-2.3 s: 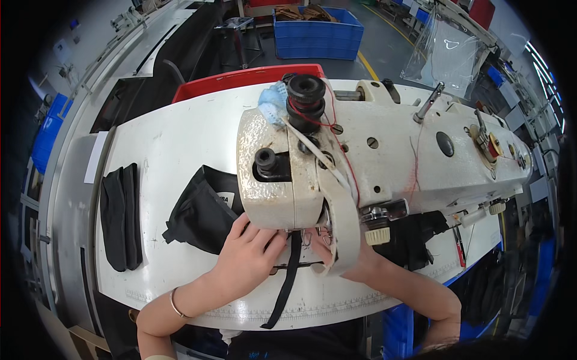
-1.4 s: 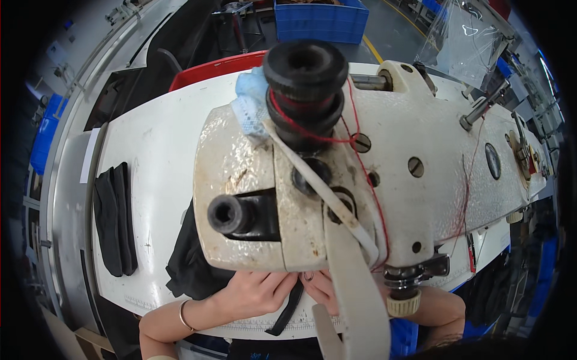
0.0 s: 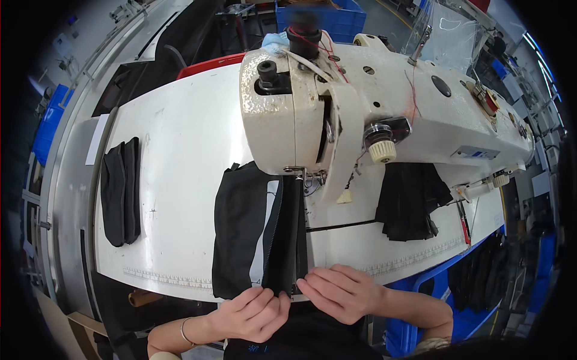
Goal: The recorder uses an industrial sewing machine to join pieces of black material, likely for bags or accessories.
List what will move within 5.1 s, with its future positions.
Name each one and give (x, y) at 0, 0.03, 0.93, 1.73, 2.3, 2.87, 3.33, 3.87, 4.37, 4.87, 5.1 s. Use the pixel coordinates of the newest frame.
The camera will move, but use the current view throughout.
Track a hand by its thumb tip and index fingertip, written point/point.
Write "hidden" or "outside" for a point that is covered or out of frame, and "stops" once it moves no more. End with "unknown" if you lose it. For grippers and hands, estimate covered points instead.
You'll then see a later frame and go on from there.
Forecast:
black zip pouch with grey stripe: (252, 232) (253, 232) (255, 244) (258, 244) hidden hidden hidden hidden hidden (232, 232) (213, 151)
left hand: (276, 303)/(280, 299) (276, 302)/(281, 300) (286, 300)/(291, 290) (293, 296)/(300, 286) (282, 238)/(298, 226) (271, 242)/(285, 228) (279, 238)/(289, 222) (270, 243)/(281, 230) (274, 246)/(289, 232) (276, 241)/(295, 226) (278, 221)/(289, 202)
right hand: (316, 291)/(306, 283) (316, 292)/(307, 283) (322, 302)/(314, 289) (327, 300)/(318, 286) (316, 240)/(315, 234) (327, 230)/(326, 222) unknown

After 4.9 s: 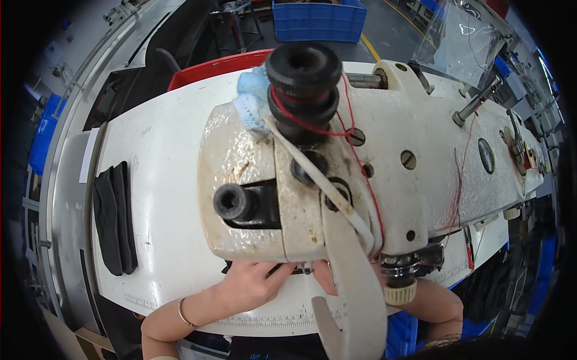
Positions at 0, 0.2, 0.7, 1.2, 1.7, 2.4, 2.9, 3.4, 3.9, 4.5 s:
black zip pouch with grey stripe: (228, 266) (203, 182) (245, 164) (236, 252) (433, 293) (418, 294) hidden hidden hidden hidden
black fabric pouch with white label: (120, 218) (120, 218) (120, 218) (120, 218) (120, 218) (120, 218) (120, 218) (125, 221) (123, 110) (205, 247)
black fabric pouch: (105, 223) (105, 223) (105, 223) (105, 223) (105, 223) (105, 223) (105, 223) (102, 235) (121, 225) (110, 240)
left hand: (274, 274)/(293, 261) (276, 254)/(286, 236) (283, 242)/(290, 220) (278, 345)/(277, 341) outside (313, 329)/(322, 321) (120, 270)/(115, 260) (137, 274)/(117, 254) (120, 239)/(116, 230) (231, 269)/(223, 256)
right hand: (317, 279)/(308, 266) (310, 270)/(300, 250) (331, 245)/(331, 241) (304, 254)/(276, 267) (451, 342)/(459, 319) (405, 305)/(414, 293) (248, 336)/(238, 315) (122, 232)/(128, 241) (102, 172)/(107, 155) (234, 348)/(212, 334)

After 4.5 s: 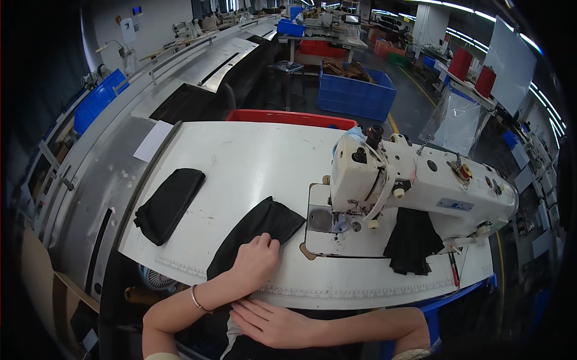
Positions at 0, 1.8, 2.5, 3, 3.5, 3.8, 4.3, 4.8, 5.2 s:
black fabric pouch with white label: (257, 236) (297, 237) (306, 225) stops
black binding strip: hidden hidden hidden hidden (349, 311) (314, 307) (329, 299) (316, 306) (294, 328)
left hand: (273, 257)/(270, 245) (269, 231)/(271, 224) (374, 270)/(389, 257) (390, 209)/(390, 202) (335, 305)/(344, 297) (313, 309)/(323, 282) (316, 305)/(324, 294) (184, 262)/(186, 258) (278, 331)/(281, 326)
right hand: (256, 324)/(242, 304) (347, 279)/(351, 271) unknown

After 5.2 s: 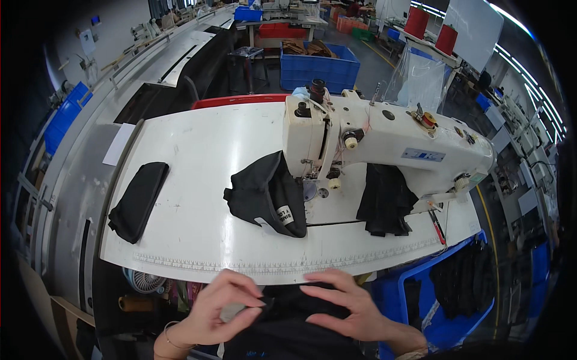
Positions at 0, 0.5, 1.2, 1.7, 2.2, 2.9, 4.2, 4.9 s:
black fabric pouch with white label: (267, 195) (269, 192) (237, 178) (236, 164) (229, 166) (228, 169) (230, 181) (248, 179)
black binding strip: (269, 304) (317, 259) (308, 255) (305, 265) (305, 269) (304, 267) (304, 263) (302, 245)
left hand: (254, 310)/(255, 303) (295, 250)/(299, 227) (287, 229)/(297, 212) (283, 218)/(296, 200) (284, 229)/(296, 211) (286, 225)/(297, 210) (281, 236)/(289, 226) (285, 223)/(294, 207)
right hand: (311, 319)/(304, 293) (324, 269)/(318, 255) (312, 237)/(306, 225) (312, 237)/(308, 227) (304, 250)/(302, 238) (307, 248)/(305, 236) (309, 254)/(297, 236) (312, 237)/(303, 227)

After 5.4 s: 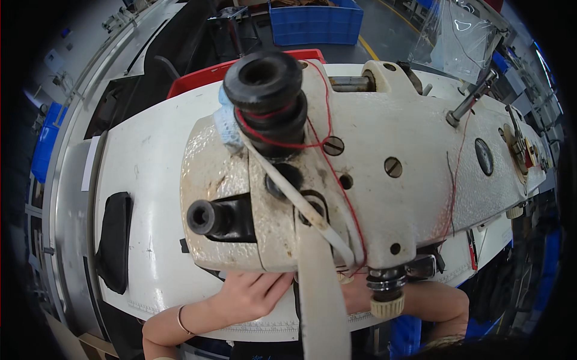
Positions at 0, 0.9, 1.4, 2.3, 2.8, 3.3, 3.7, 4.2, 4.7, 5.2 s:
black fabric pouch with white label: (203, 263) (202, 222) (226, 223) (241, 283) (239, 269) (240, 270) (253, 268) stops
black binding strip: (298, 301) (299, 295) (303, 283) (301, 283) (300, 275) (300, 276) (303, 286) (302, 289) stops
left hand: (269, 284)/(286, 268) (265, 268)/(271, 252) (250, 269)/(237, 267) (257, 359)/(250, 350) (229, 315)/(236, 307) (255, 342)/(266, 332) (281, 340)/(291, 327) (280, 341)/(292, 331) (282, 341)/(289, 335) (285, 340)/(292, 331)
right hand: (318, 291)/(309, 281) (311, 275)/(303, 269) (308, 333)/(293, 314) (322, 348)/(307, 336) (318, 339)/(310, 330) (321, 345)/(311, 333) (318, 346)/(311, 335) (316, 349)/(310, 339) stops

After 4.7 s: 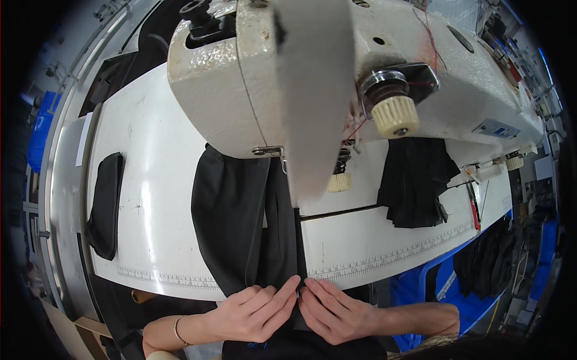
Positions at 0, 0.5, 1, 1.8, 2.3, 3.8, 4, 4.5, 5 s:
black fabric pouch with white label: (245, 225) (248, 225) (248, 224) (247, 237) hidden (203, 129) (208, 127) (211, 139) (186, 201)
black binding strip: (300, 243) (298, 244) (299, 243) (296, 237) (297, 238) (294, 231) (294, 218) (296, 214) (284, 254)
left hand: (277, 301)/(284, 293) (280, 301)/(287, 289) (280, 300)/(289, 288) (279, 280)/(287, 266) (262, 215)/(278, 199) (261, 228)/(283, 206) (264, 215)/(282, 196) (256, 206)/(261, 186) (205, 242)/(214, 218)
right hand: (314, 312)/(310, 300) (310, 314)/(307, 300) (311, 316)/(307, 301) (301, 286)/(300, 273) (309, 222)/(299, 203) (322, 215)/(308, 200) (314, 221)/(296, 210) (307, 226)/(285, 210) (260, 224)/(266, 214)

